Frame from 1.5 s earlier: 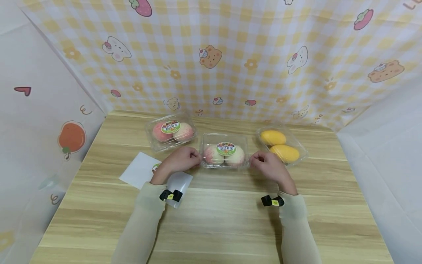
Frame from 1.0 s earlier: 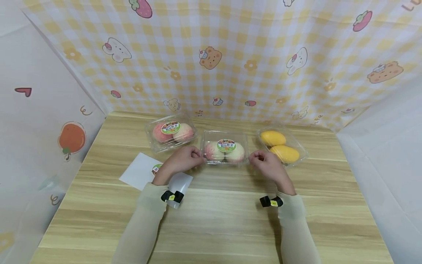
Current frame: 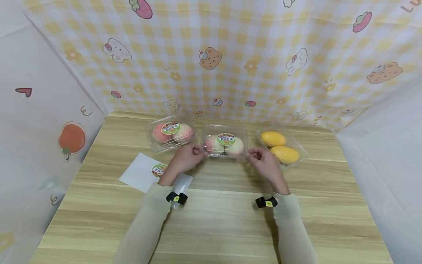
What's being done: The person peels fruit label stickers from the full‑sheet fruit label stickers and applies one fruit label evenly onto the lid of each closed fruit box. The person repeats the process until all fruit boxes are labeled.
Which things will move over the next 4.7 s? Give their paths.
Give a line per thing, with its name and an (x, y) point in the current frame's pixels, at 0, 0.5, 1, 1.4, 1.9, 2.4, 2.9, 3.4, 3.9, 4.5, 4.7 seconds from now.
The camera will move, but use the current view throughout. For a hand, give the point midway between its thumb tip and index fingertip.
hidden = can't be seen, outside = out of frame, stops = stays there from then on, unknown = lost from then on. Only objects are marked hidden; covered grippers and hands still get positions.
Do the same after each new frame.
left hand: (202, 153) (203, 150) (203, 147) (206, 148) (206, 143) (210, 155) (215, 157) (226, 154) (252, 152) (265, 154) (267, 158)
right hand: (246, 154) (246, 150) (245, 147) (245, 146) (245, 146) (246, 150) (260, 150) (292, 148) (301, 160) (297, 164) (296, 164)

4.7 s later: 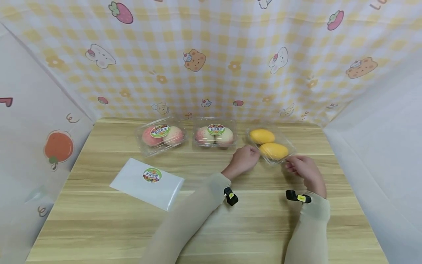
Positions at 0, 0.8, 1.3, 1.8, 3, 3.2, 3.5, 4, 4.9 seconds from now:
clear box of mangoes: (270, 144) (270, 144) (269, 145) (268, 144) (268, 160) (267, 163) (265, 169) (257, 177) (232, 177)
left hand: (256, 155) (260, 154) (260, 158) (260, 159) (246, 163) (243, 167) (239, 173) (230, 187) (205, 192)
right hand: (284, 160) (284, 160) (284, 159) (280, 163) (285, 181) (286, 185) (286, 190) (282, 196) (257, 190)

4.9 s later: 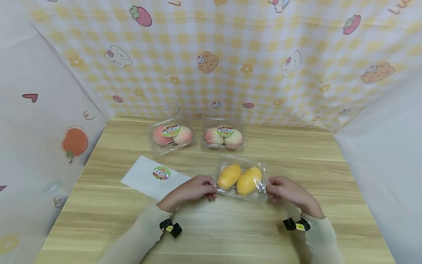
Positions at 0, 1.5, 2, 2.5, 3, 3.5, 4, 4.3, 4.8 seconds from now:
clear box of mangoes: (241, 178) (225, 177) stops
oval fruit label sticker: (162, 173) (162, 173) (162, 173) (162, 173) (161, 175) (162, 176) (161, 177) (159, 177) (151, 176)
left hand: (213, 193) (161, 174) (154, 175) (154, 177) (155, 178) (157, 177) (157, 179) (155, 182) (152, 183)
right hand: (266, 192) (251, 184) stops

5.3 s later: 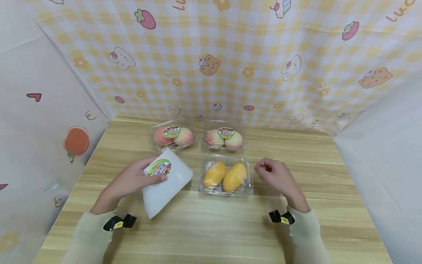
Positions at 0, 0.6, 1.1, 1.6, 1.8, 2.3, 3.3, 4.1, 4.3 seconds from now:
white sticker backing sheet: (164, 183) (199, 179) (215, 184) (221, 176) (219, 171) (211, 170) (195, 155) (175, 161) (171, 166)
oval fruit label sticker: (159, 169) (195, 166) (212, 168) (214, 173) (214, 173) (212, 174) (207, 166) (213, 170) (214, 170)
left hand: (164, 172) (201, 169) (220, 173) (215, 164) (214, 164) (210, 164) (186, 159) (163, 167) (158, 171)
right hand: (254, 170) (224, 165) (216, 164) (216, 165) (217, 165) (215, 167) (216, 172) (221, 172) (222, 172)

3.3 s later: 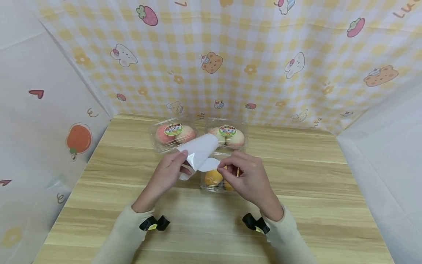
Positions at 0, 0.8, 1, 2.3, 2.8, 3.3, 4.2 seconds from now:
white sticker backing sheet: (196, 153) (176, 159) (172, 164) (158, 172) (154, 169) stops
oval fruit label sticker: (209, 164) (215, 168) (216, 169) (220, 168) (220, 167) (222, 166) (223, 164)
left hand: (187, 157) (165, 165) (159, 169) (139, 172) (133, 173) (122, 171) (200, 164)
right hand: (217, 170) (223, 170) (224, 171) (227, 171) (227, 170) (230, 168) (232, 167)

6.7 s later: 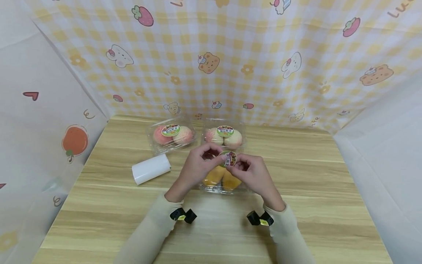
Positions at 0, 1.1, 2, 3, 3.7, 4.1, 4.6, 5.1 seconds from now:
oval fruit label sticker: (228, 159) (228, 162) (227, 169) stops
left hand: (222, 156) (218, 165) (216, 171) (216, 174) (219, 171) (220, 173) (207, 171) (201, 175)
right hand: (228, 169) (234, 161) (231, 169) (230, 173) (227, 172) (226, 173) (235, 173) (241, 176)

